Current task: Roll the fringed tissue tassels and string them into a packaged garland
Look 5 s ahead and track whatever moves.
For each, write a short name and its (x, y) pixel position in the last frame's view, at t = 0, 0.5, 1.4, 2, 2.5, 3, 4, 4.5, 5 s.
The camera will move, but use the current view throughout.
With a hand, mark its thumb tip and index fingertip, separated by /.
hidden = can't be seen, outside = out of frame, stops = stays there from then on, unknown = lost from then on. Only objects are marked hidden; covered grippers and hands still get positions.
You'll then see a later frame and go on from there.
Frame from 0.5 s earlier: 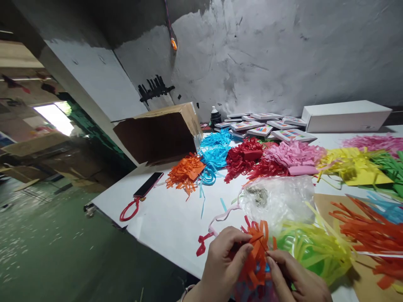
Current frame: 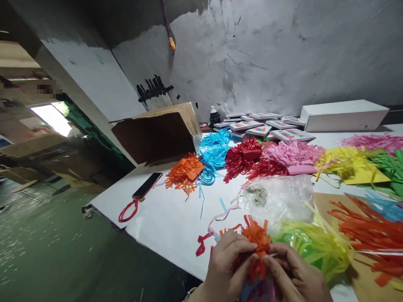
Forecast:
multicolored tassel garland: (305, 254) (304, 255) (360, 211) (380, 222) (360, 222) (337, 222) (383, 257) outside (400, 260)
white garland string: (375, 253) (377, 252) (270, 219) (261, 238) (255, 218) (261, 240) (290, 274) (292, 290) (341, 299)
left hand: (253, 256)/(258, 252) (259, 248)/(258, 257) (181, 195)/(180, 195) (161, 199)/(159, 198) (140, 182)/(143, 181) (234, 206)/(234, 214) (287, 296)/(286, 239) (262, 254)/(264, 241) (369, 244)/(340, 241)

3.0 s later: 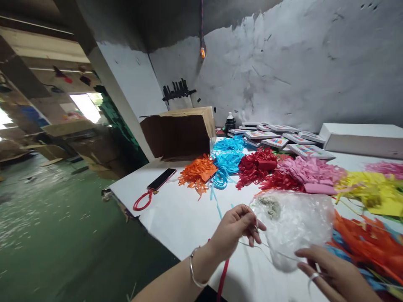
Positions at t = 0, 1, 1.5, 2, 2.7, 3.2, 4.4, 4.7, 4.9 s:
multicolored tassel garland: (368, 250) outside outside outside (332, 259) (298, 261) (285, 261) (289, 264) (291, 264)
white garland string: (280, 253) (310, 297) outside outside outside outside outside outside outside
left hand: (257, 213)/(253, 221) outside/(309, 257) (281, 268)/(283, 255) outside/(369, 273) (311, 241)/(281, 238) (279, 231)/(257, 236) (274, 241)/(255, 244) (277, 243)/(258, 246) (282, 256)/(270, 248)
right hand: (302, 267)/(296, 261) (307, 281)/(303, 292) outside outside outside outside (348, 283)/(336, 284) (330, 281)/(322, 287) (374, 295)/(359, 296)

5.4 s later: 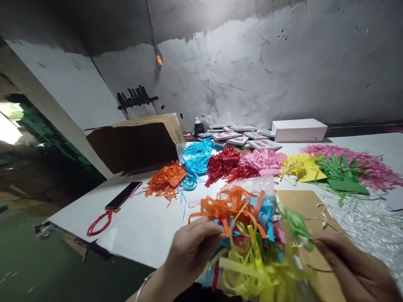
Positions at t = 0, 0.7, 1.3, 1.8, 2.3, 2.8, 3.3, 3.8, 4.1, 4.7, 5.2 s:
multicolored tassel garland: (249, 242) (257, 258) (252, 259) (248, 228) (253, 247) (247, 228) (252, 231) (254, 247) (257, 251) (244, 253) (230, 253)
white garland string: (322, 222) (326, 228) (309, 224) (302, 229) (309, 221) (320, 219) (321, 221) (326, 219) (323, 220) (293, 248) (299, 243)
left hand: (220, 230)/(226, 235) (219, 226)/(221, 234) (219, 209)/(217, 214) (219, 207)/(223, 212) (218, 199)/(214, 206) (253, 237)/(257, 240) (250, 270)/(258, 254) (272, 259)/(273, 245) (271, 257)/(271, 258) (244, 226)/(240, 234) (236, 215)/(231, 225)
right hand: (310, 242)/(305, 238) (323, 244)/(317, 244) (321, 229)/(315, 221) (297, 222)/(295, 219) unknown

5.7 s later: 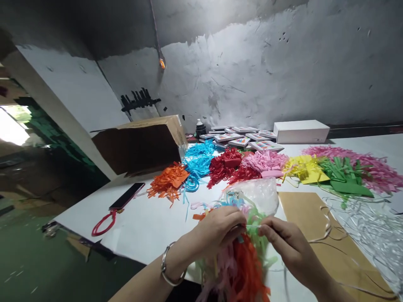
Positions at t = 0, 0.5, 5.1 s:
multicolored tassel garland: (236, 252) (249, 252) (226, 230)
white garland string: (324, 233) (323, 232) (332, 229)
left hand: (243, 226)/(248, 230) (252, 261)/(240, 201) (230, 235)/(233, 228)
right hand: (261, 226)/(265, 245) (254, 240)/(257, 250) (253, 250)/(250, 261)

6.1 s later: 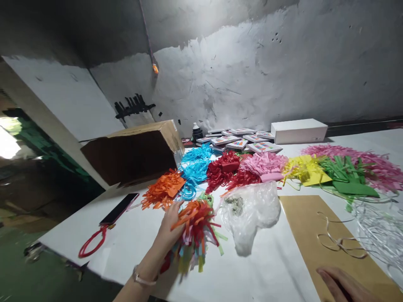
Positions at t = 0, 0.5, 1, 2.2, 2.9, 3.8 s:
flat tassel bunting box: hidden outside outside (282, 227) (248, 241) (250, 248)

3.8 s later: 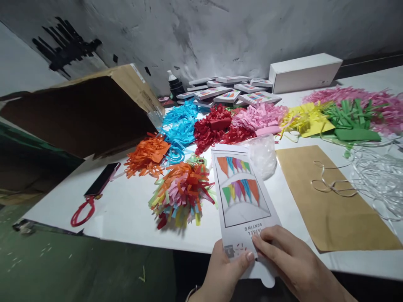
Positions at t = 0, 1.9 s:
flat tassel bunting box: (244, 206) (283, 271)
left hand: (255, 255)/(258, 239) (218, 296)/(216, 227)
right hand: (268, 256)/(253, 241) (311, 272)/(301, 273)

